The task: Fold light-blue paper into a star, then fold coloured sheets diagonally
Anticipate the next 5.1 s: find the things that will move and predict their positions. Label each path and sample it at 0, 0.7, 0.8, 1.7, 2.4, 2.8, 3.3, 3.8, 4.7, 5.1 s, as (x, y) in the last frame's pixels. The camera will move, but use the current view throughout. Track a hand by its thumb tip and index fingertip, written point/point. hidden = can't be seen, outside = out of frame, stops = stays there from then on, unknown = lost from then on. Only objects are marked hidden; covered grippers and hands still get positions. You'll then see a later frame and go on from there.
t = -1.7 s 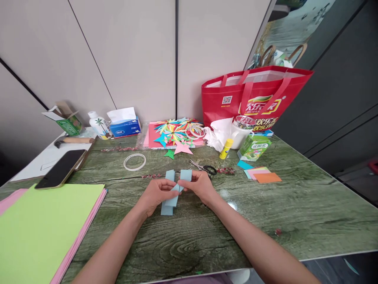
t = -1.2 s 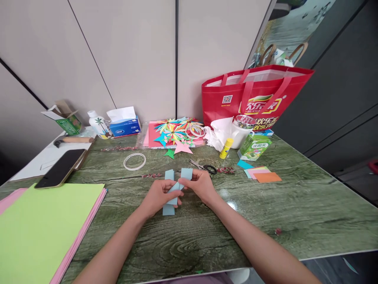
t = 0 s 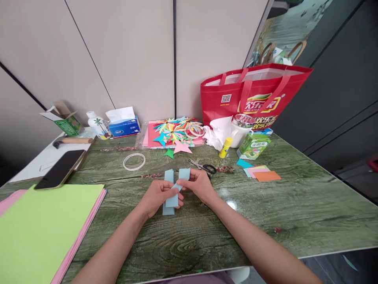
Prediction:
folded light-blue paper piece: (177, 188) (178, 189) (178, 189) (178, 189) (179, 189) (175, 186) (174, 176) (175, 177) (176, 191) (171, 185)
left hand: (183, 189)/(182, 192) (181, 189)/(184, 193) (182, 189)/(184, 193) (183, 190)/(183, 196) (183, 188)/(185, 193) (180, 185)/(181, 189) (171, 181)/(176, 177) (173, 179)/(176, 175) (182, 184)/(182, 192) (175, 178)/(175, 183)
right hand: (177, 183)/(179, 179) (177, 184)/(180, 180) (177, 184)/(180, 180) (176, 185)/(180, 176) (177, 183)/(183, 173) (179, 180)/(180, 175) (177, 180)/(178, 173) (180, 177)/(183, 174) (178, 182)/(175, 176) (178, 180)/(176, 178)

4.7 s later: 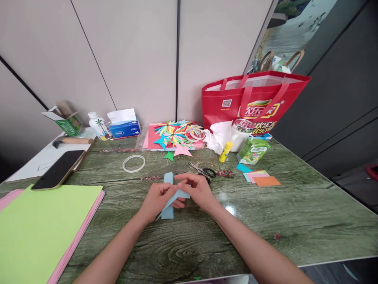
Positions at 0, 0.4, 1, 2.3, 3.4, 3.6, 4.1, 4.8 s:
folded light-blue paper piece: (176, 195) (171, 188) (174, 187) (173, 188) (171, 193) (174, 194) stops
left hand: (182, 187)/(182, 195) (176, 182)/(175, 187) (173, 182)/(175, 189) (175, 189)/(168, 197) (178, 185)/(176, 195) (180, 187)/(176, 199) (181, 189)/(182, 197) (183, 189)/(181, 194)
right hand: (178, 185)/(175, 179) (178, 184)/(177, 182) (178, 182)/(171, 182) (176, 189)/(174, 188) (177, 189)/(176, 186) stops

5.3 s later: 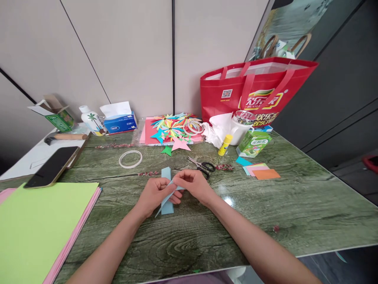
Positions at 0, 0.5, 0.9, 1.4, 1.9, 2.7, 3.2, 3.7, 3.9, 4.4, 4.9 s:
folded light-blue paper piece: (172, 192) (174, 189) (175, 186) (173, 191) (172, 192) (170, 197) (164, 189) (165, 191) (166, 192) (172, 182) (178, 172)
left hand: (181, 186)/(178, 192) (178, 182)/(179, 192) (176, 182)/(175, 185) (175, 183)/(173, 184) (177, 182)/(174, 181) (181, 188)/(174, 191) (174, 182)/(168, 183) (174, 183)/(168, 185) (175, 183)/(168, 186) (177, 188)/(172, 184) (168, 175)/(162, 164)
right hand: (174, 180)/(176, 183) (176, 177)/(176, 182) (176, 180)/(175, 182) (175, 183)/(175, 183) (175, 182)/(175, 185) (172, 182)/(176, 187) (173, 184)/(171, 182) (173, 185)/(175, 186) (173, 185)/(172, 185) (176, 176)/(177, 176) (180, 172)/(181, 171)

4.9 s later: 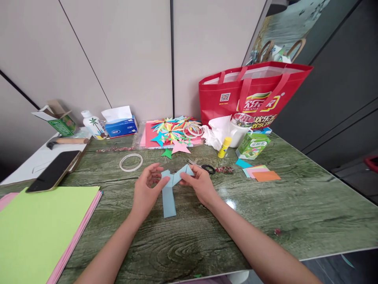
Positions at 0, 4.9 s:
folded light-blue paper piece: (179, 175) (170, 173)

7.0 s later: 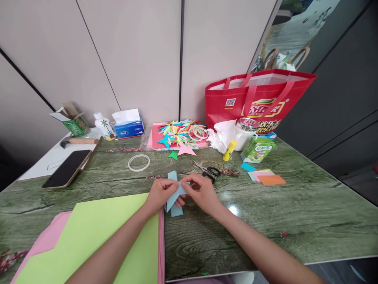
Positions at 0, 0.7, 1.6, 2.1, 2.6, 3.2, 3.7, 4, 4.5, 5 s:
left hand: (184, 184)/(184, 195) (180, 189)/(182, 198) (184, 187)/(183, 199) (186, 189)/(183, 202) (187, 193)/(185, 204) (189, 195)/(184, 205) (189, 198)/(184, 203) (189, 197)/(182, 203) (187, 195)/(182, 201) (185, 193)/(180, 198)
right hand: (183, 184)/(181, 185) (183, 192)/(181, 196) (188, 180)/(186, 185) (185, 189)/(184, 190) (184, 190)/(185, 190) (184, 193)/(184, 190) (183, 192)/(185, 191) (182, 191)/(183, 191) (182, 188)/(184, 192) (182, 188)/(187, 194)

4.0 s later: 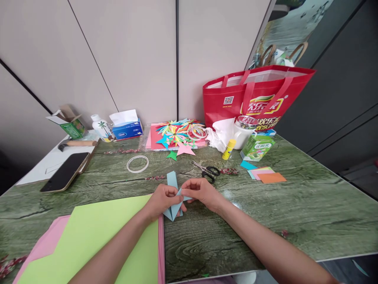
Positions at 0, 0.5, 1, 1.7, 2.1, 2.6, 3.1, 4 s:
folded light-blue paper piece: (179, 200) (179, 199) (177, 198) (176, 193) (184, 164) (190, 163) (189, 163) (182, 187)
light-blue rectangular paper strip: (174, 194) (174, 194) (174, 194) (174, 194) (174, 194) (178, 196) (160, 175) (157, 177)
left hand: (188, 198)/(182, 204) (187, 197)/(181, 202) (184, 194)/(179, 199) (184, 189)/(179, 196) (170, 180)/(164, 169) (172, 182)/(162, 171) (163, 172)/(161, 175) (158, 173)/(155, 174)
right hand: (181, 192)/(182, 193) (181, 189)/(183, 193) (181, 189)/(187, 195) (183, 185)/(188, 192) (195, 168)/(196, 175) (180, 192)/(175, 186) (193, 173)/(189, 165) (185, 185)/(179, 186)

